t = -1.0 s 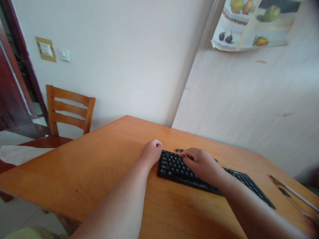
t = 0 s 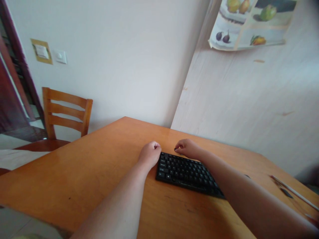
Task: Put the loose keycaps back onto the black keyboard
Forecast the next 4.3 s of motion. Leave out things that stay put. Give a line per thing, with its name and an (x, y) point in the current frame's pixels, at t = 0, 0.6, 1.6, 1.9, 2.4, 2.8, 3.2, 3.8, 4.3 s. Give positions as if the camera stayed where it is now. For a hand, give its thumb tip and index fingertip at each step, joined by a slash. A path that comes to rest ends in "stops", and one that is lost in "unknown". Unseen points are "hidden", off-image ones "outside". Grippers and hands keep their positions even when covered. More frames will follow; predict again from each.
small black keycap: (177, 149) (176, 178) stops
long black spacebar keycap: (188, 155) (188, 155) (188, 155) (188, 155) (188, 155) (188, 155) (188, 155) (186, 153) (196, 161)
right hand: (176, 151)/(176, 151) (179, 181)/(178, 180) (179, 183)/(178, 187) (183, 192)/(174, 179) (185, 188)/(176, 184) (186, 184)/(177, 181) (195, 153)/(191, 152) (189, 155)/(187, 153) (198, 165)/(196, 165)

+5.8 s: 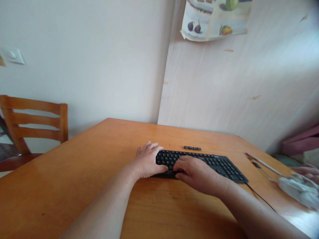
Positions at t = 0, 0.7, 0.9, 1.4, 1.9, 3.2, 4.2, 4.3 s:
left hand: (167, 170)/(164, 150) (168, 171)/(163, 151) (169, 171)/(163, 152) (168, 171)/(163, 152) (168, 171)/(163, 152) (166, 160)/(161, 145) (165, 167)/(163, 148) (165, 166)/(163, 148)
right hand: (179, 176)/(176, 174) (178, 175)/(176, 175) (179, 175)/(177, 175) (178, 174)/(176, 175) (185, 169)/(179, 172) (192, 161)/(187, 162) (193, 168)/(189, 171) (193, 167)/(189, 171)

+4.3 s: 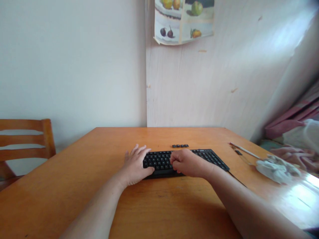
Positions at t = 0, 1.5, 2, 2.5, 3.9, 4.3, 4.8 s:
small black keycap: (174, 146) (174, 146) (174, 146) (174, 146) (180, 162) (180, 169) (179, 169)
left hand: (153, 168)/(150, 151) (133, 143)/(129, 137) (159, 134)/(156, 133) (161, 151)/(162, 151) (162, 155)/(164, 155) (170, 161)/(166, 150) (177, 170)/(170, 150)
right hand: (178, 165)/(174, 169) (191, 135)/(187, 134) (191, 134)/(187, 134) (179, 143)/(177, 142) (182, 164)/(181, 163) (182, 172)/(182, 172) (182, 172)/(182, 172)

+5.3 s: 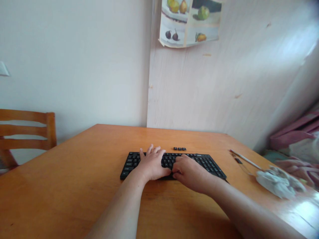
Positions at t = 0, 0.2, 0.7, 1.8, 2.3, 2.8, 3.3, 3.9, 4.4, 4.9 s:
small black keycap: (175, 149) (175, 149) (175, 149) (175, 149) (175, 149) (175, 149) (179, 161) (179, 172) stops
right hand: (175, 175)/(176, 177) (176, 174)/(177, 178) (180, 186)/(176, 182) (185, 149)/(181, 149) (177, 149)/(176, 147) (177, 150)/(177, 149) (181, 163)/(180, 162) (182, 176)/(181, 175) (182, 175)/(181, 175) (186, 177)/(181, 179)

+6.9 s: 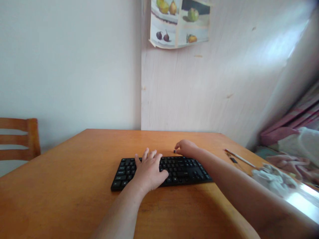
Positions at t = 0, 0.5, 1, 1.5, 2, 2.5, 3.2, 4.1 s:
small black keycap: (175, 151) (176, 150) (182, 165) (181, 178) stops
left hand: (164, 172)/(162, 157) (164, 172)/(163, 158) (165, 172)/(163, 158) (166, 173)/(164, 158) (173, 175)/(168, 158) (172, 173)/(167, 158) (170, 171)/(165, 157) (166, 170)/(162, 156)
right hand: (177, 152)/(176, 151) (177, 152)/(177, 151) (184, 165)/(182, 165) (184, 180)/(182, 181) (184, 179)/(186, 184) (189, 187)/(184, 184) (191, 179)/(185, 180) (182, 153)/(180, 152)

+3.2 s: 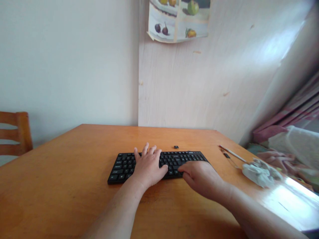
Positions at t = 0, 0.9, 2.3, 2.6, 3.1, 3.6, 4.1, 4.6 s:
small black keycap: (176, 147) (175, 147) (176, 146) (176, 151) (183, 169) (182, 170) stops
right hand: (186, 173)/(180, 173) (178, 148)/(177, 147) (177, 147)/(177, 147) (180, 152)/(178, 152) (186, 172)/(183, 170) (185, 172)/(186, 176) (191, 182)/(183, 174) (192, 180)/(185, 177)

